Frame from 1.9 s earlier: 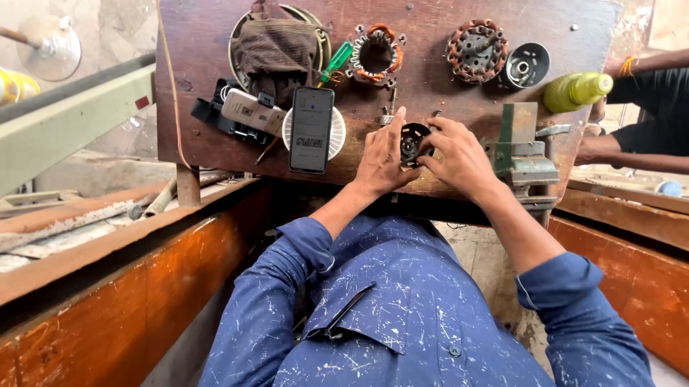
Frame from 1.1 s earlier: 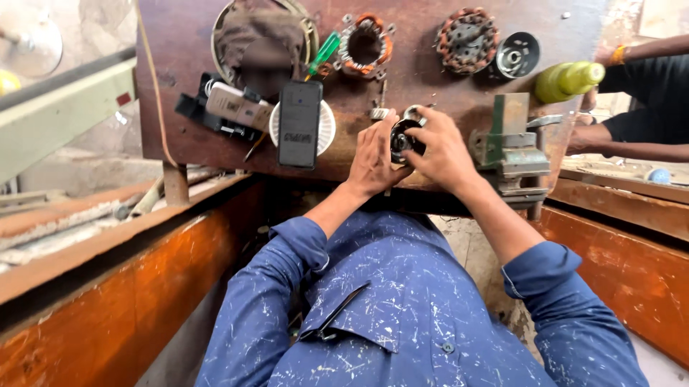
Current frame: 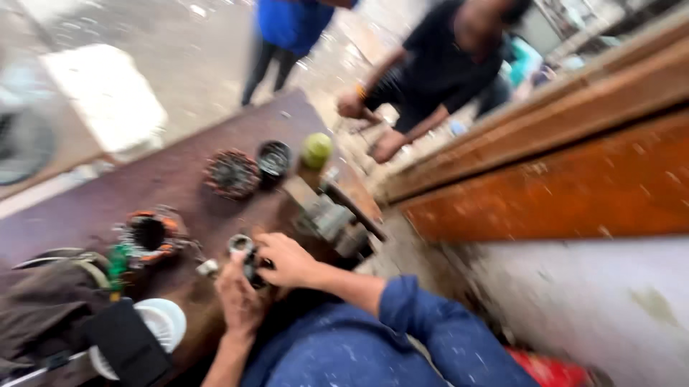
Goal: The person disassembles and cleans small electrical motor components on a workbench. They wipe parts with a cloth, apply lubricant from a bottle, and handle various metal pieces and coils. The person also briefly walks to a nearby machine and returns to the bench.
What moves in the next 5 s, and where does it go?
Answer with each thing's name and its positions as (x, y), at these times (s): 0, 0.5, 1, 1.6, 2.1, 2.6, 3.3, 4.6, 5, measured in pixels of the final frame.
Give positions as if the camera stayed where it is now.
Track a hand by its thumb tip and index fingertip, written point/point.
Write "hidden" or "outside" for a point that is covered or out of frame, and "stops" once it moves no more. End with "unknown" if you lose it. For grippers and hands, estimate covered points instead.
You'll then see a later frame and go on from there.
dark metal motor end cup: (254, 269) (248, 275) (243, 278) (241, 277) (241, 277) (241, 277) (241, 277) (234, 279) (241, 276)
small dark spring retainer disc: hidden hidden (262, 261) (255, 267) (244, 276) (244, 272) (280, 256) (267, 241) (267, 241)
left hand: (249, 276)/(237, 256) (267, 275)/(223, 261) (265, 289)/(219, 270) (244, 274)/(244, 269) (234, 285)/(232, 277) (226, 279)/(229, 276) (221, 298)/(213, 292) (244, 300)/(211, 289) (239, 279)/(241, 277)
right hand: (262, 268)/(264, 259) (267, 271)/(265, 267) (270, 256)/(264, 253) (261, 262)/(260, 262) (247, 279)/(242, 269) (244, 279)/(239, 270) (273, 259)/(272, 252) (237, 285)/(236, 275) (243, 285)/(241, 273)

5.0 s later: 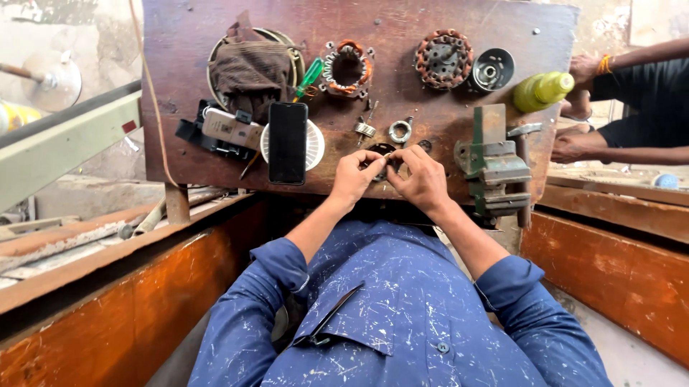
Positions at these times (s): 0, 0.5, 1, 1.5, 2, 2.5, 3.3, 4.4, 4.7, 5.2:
grey metal motor end cup: (492, 70) (492, 70) (492, 70) (490, 66) (406, 143) (395, 144) (389, 145) (369, 169) (392, 181) (439, 172)
small dark metal bushing: (388, 160) (423, 135) (425, 115) (428, 123) stops
left hand: (382, 160)/(383, 160) (383, 162)/(380, 161) (370, 173)/(364, 159) (354, 203)/(349, 189) (379, 135)/(406, 137) (379, 136)/(396, 130) (406, 153)/(378, 124) (351, 155)/(369, 162) (377, 166)/(393, 177) (432, 164)/(423, 164)
right hand: (387, 167)/(392, 155) (419, 140)/(426, 135) (422, 114)/(432, 104) (474, 88)/(511, 42) (406, 174)/(416, 120) (389, 157)/(397, 132) (396, 149)/(387, 145) (412, 107)/(421, 95) (412, 106)/(418, 95) (442, 116)/(441, 106)

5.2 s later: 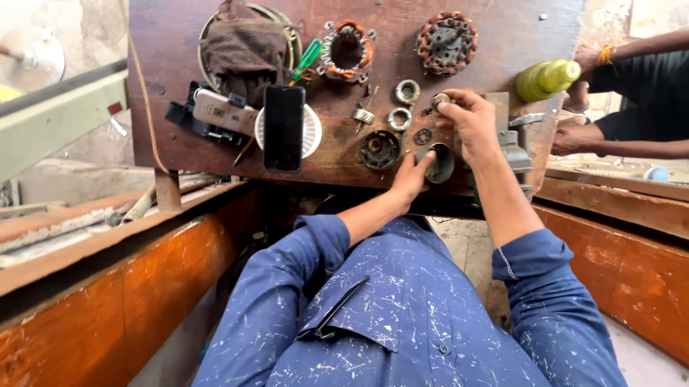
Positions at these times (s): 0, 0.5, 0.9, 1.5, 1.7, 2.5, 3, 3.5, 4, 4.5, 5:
tan felt washer: (440, 102) (427, 125) (424, 125) (424, 119) (420, 121) (413, 114) (410, 116) (397, 119) (379, 135) (427, 125) hidden
small dark metal bushing: hidden hidden hidden hidden hidden hidden hidden (435, 109) (441, 99) (447, 92) (447, 92)
left hand: (429, 154)/(420, 154) (408, 129)/(412, 125) (414, 126)/(418, 125) (413, 123)/(417, 127) (411, 122)/(415, 125) (407, 116)/(411, 118) (403, 117)/(407, 123) (393, 119)/(397, 123) (374, 136)/(377, 138) (390, 134)/(375, 118) (364, 149)/(348, 130)
right hand: (441, 104)/(441, 94) (426, 130)/(423, 116) (429, 129)/(433, 115) (424, 131)/(426, 109) (420, 130)/(423, 108) (415, 124)/(420, 110) (409, 126)/(417, 115) (436, 111)/(441, 105) (430, 105)/(433, 95) (433, 124)/(434, 122) (399, 130)/(414, 108)

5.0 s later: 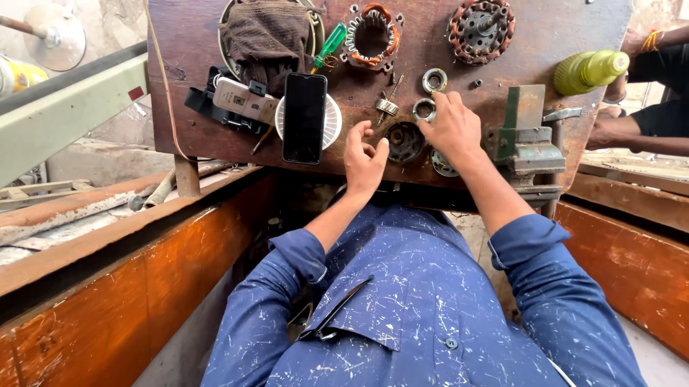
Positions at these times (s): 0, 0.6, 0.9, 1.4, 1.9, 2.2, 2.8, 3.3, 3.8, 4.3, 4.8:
grey metal motor end cup: (445, 161) (445, 161) (445, 161) (445, 161) (445, 161) (446, 159) (448, 156) (450, 153) (433, 146) (178, 15) outside
brown cloth rag: (267, 33) (267, 33) (267, 33) (267, 33) (267, 33) (257, 23) (283, 17) (298, 22) (279, 43) (277, 37) (244, 21)
left hand: (384, 142)/(368, 121) (393, 153)/(377, 137) (384, 157)/(369, 142) (392, 161)/(386, 154) (288, 128)/(310, 95) (145, 40)/(187, 5) outside (316, 17)/outside (390, 109)/(432, 124) outside outside
right hand: (422, 122)/(438, 99) (429, 104)/(432, 94) (430, 98)/(432, 93) (475, 98)/(458, 92) (370, 71)/(372, 41) (280, 54)/(245, 12) outside/(272, 12) (461, 142)/(464, 136) (456, 117)/(453, 99) (304, 30)/(310, 6) outside

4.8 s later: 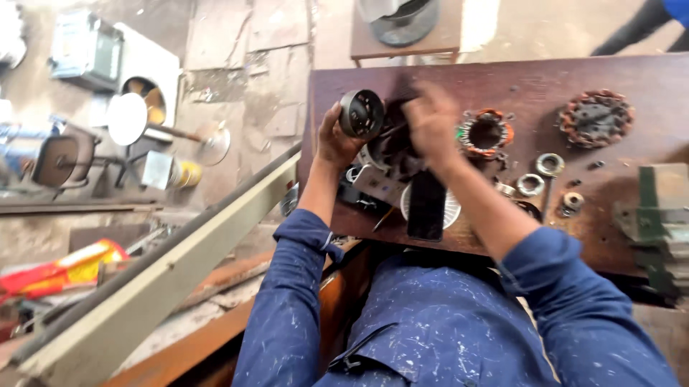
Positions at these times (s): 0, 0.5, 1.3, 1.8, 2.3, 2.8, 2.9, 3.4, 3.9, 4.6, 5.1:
grey metal motor end cup: (362, 114) (364, 113) (381, 115) (387, 116) (375, 108) (387, 94) (382, 96) (381, 95) (401, 85) (501, 93) (518, 94)
brown cloth rag: (396, 134) (392, 108) (422, 127) (392, 149) (420, 122) (399, 114) (394, 121) (399, 121) (406, 104) (440, 169) (411, 135)
left hand: (335, 106)/(365, 96) (352, 100)/(373, 103) (380, 99)/(388, 106) (369, 104)/(379, 102) (408, 126)/(341, 89) (408, 121)/(363, 81) (409, 122)/(370, 86) (411, 116)/(356, 81) (389, 89)/(411, 87) (511, 65)/(493, 81) (494, 220)/(553, 201)
right hand: (406, 101)/(412, 86) (374, 160)/(379, 122) (381, 142)/(391, 117) (399, 144)/(398, 127) (426, 115)/(421, 101) (388, 129)/(382, 105) (388, 126)/(383, 100) (403, 115)/(404, 105) (397, 108)/(395, 92) (447, 193)/(447, 181) (419, 204)/(418, 197)

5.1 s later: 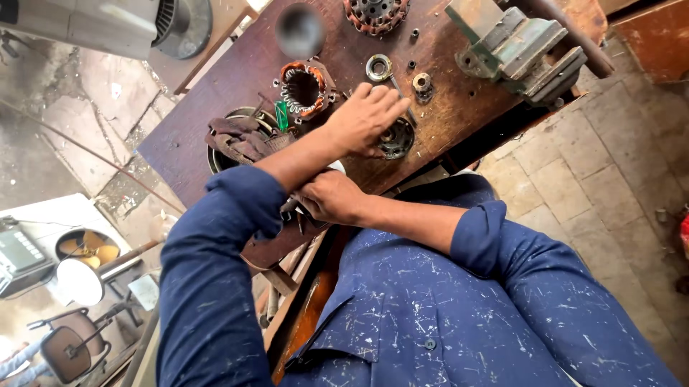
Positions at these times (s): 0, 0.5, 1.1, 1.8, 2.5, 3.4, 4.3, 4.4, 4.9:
dark metal motor end cup: (394, 138) (393, 119) (379, 126) (336, 102) (178, 171) (186, 156) (154, 106) (189, 118) (148, 130)
brown cloth rag: (248, 145) (261, 156) (261, 156) (261, 156) (271, 160) (222, 127) (258, 122) (253, 120) (225, 125)
left hand: (377, 152)/(403, 101) (388, 144)/(392, 68) (373, 146)/(376, 74) (349, 138)/(278, 66) (155, 220)/(176, 157) (148, 178)/(170, 132) (185, 95)/(136, 97) (211, 110)/(169, 106) (97, 139)/(136, 116)
right hand: (298, 199)/(294, 194) (392, 129)/(391, 120) (372, 129)/(373, 114) (366, 109)/(369, 92) (288, 172)/(287, 123) (194, 162)/(179, 154) (282, 124)/(270, 115) (286, 122)/(274, 111) (229, 118)/(213, 102)

